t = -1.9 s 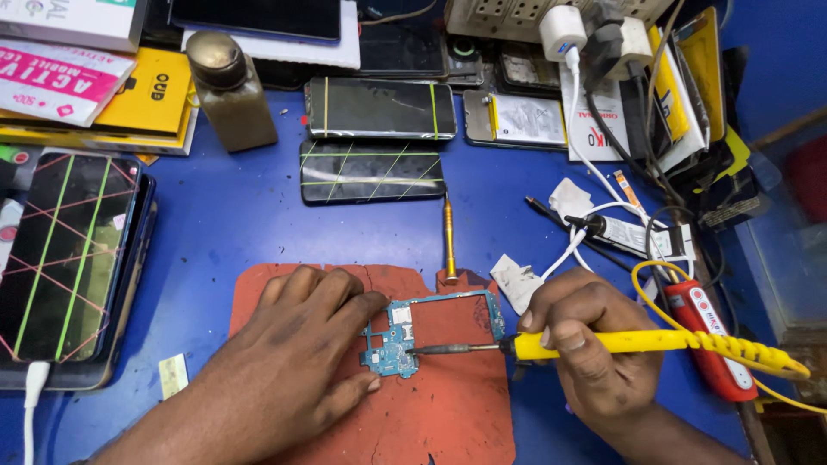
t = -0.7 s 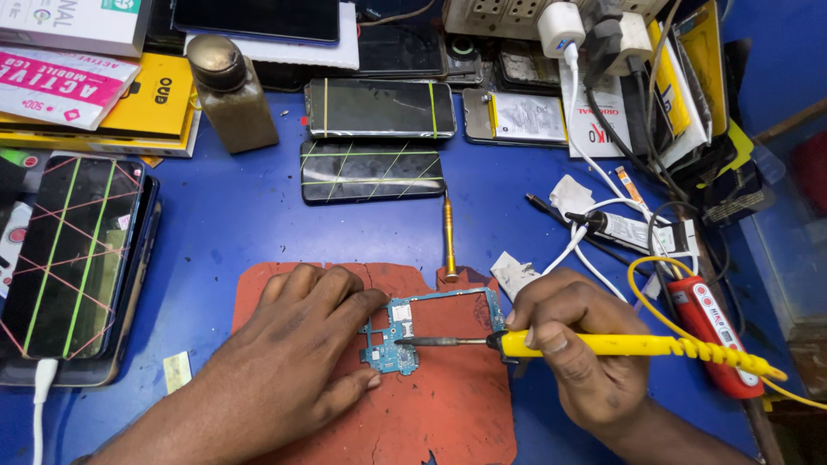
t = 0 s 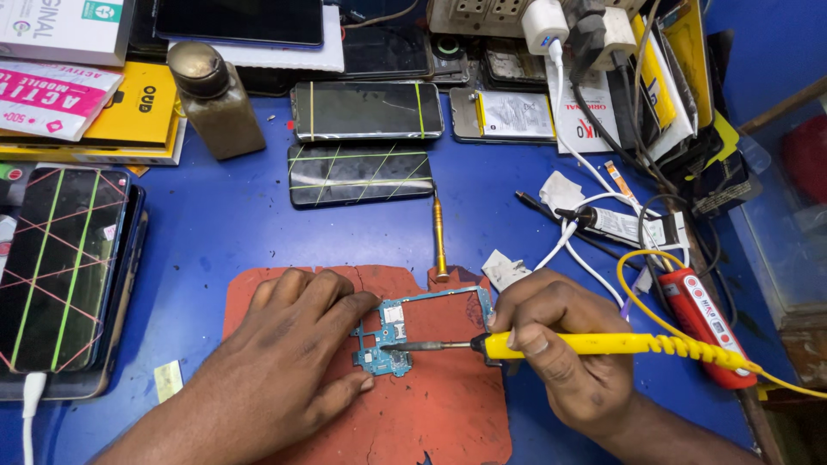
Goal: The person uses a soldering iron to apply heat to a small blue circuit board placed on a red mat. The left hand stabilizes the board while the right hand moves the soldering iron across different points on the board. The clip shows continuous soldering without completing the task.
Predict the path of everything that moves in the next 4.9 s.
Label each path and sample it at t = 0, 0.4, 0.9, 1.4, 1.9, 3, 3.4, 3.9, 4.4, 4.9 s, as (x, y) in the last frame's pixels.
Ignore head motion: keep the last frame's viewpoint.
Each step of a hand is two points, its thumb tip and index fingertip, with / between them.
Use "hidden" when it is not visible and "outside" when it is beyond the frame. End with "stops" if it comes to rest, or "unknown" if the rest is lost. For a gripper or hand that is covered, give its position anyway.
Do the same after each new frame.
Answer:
yellow soldering iron: (575, 344) (580, 346) (582, 346) (586, 346) (600, 344) (604, 353) stops
right hand: (532, 333)/(524, 339) (533, 333)/(526, 342) (533, 334)/(525, 347) (548, 332)/(535, 348) (556, 327)/(546, 342) (561, 336)/(549, 351) (556, 337)/(546, 355) stops

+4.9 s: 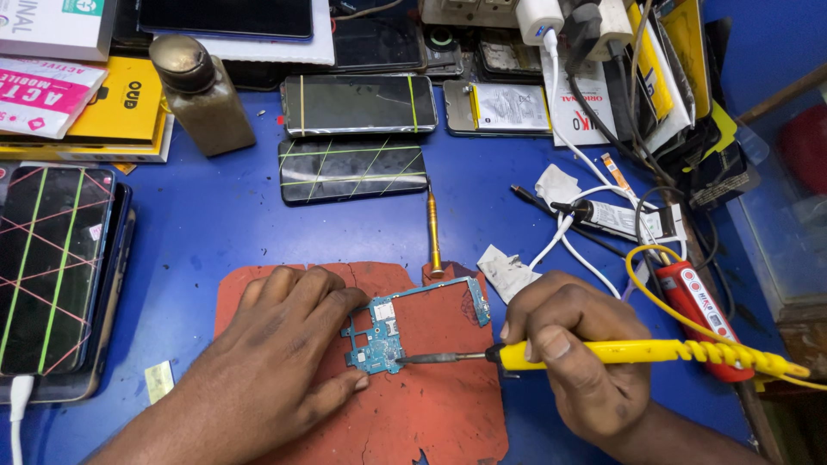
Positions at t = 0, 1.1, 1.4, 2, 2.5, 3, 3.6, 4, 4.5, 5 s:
yellow soldering iron: (597, 351) (587, 345) (578, 348) stops
right hand: (549, 337)/(539, 354) (543, 327)/(532, 342) (536, 331)/(525, 345) (535, 329)/(525, 342) stops

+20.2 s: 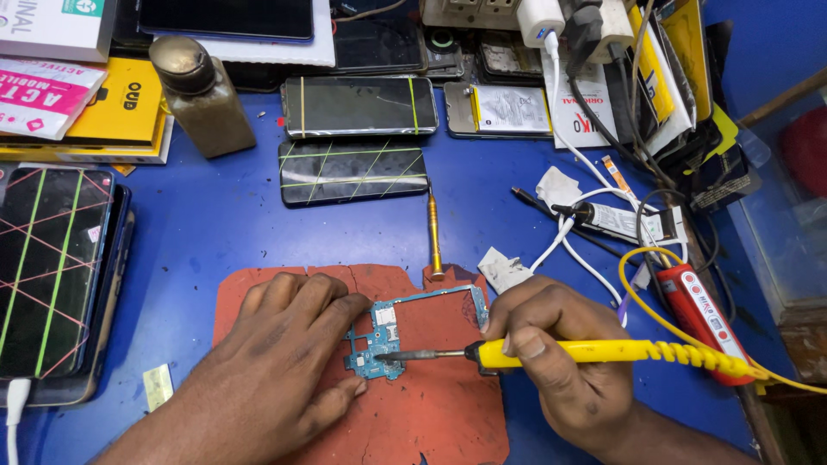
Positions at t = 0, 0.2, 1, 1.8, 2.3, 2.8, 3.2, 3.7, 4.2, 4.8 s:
right hand: (527, 333)/(519, 345) (529, 332)/(519, 345) (523, 332)/(517, 346) (525, 332)/(519, 347) (532, 331)/(521, 345) (527, 329)/(517, 341) (529, 327)/(519, 344) (530, 334)/(521, 346) (516, 336)/(516, 334) (510, 335)/(516, 336)

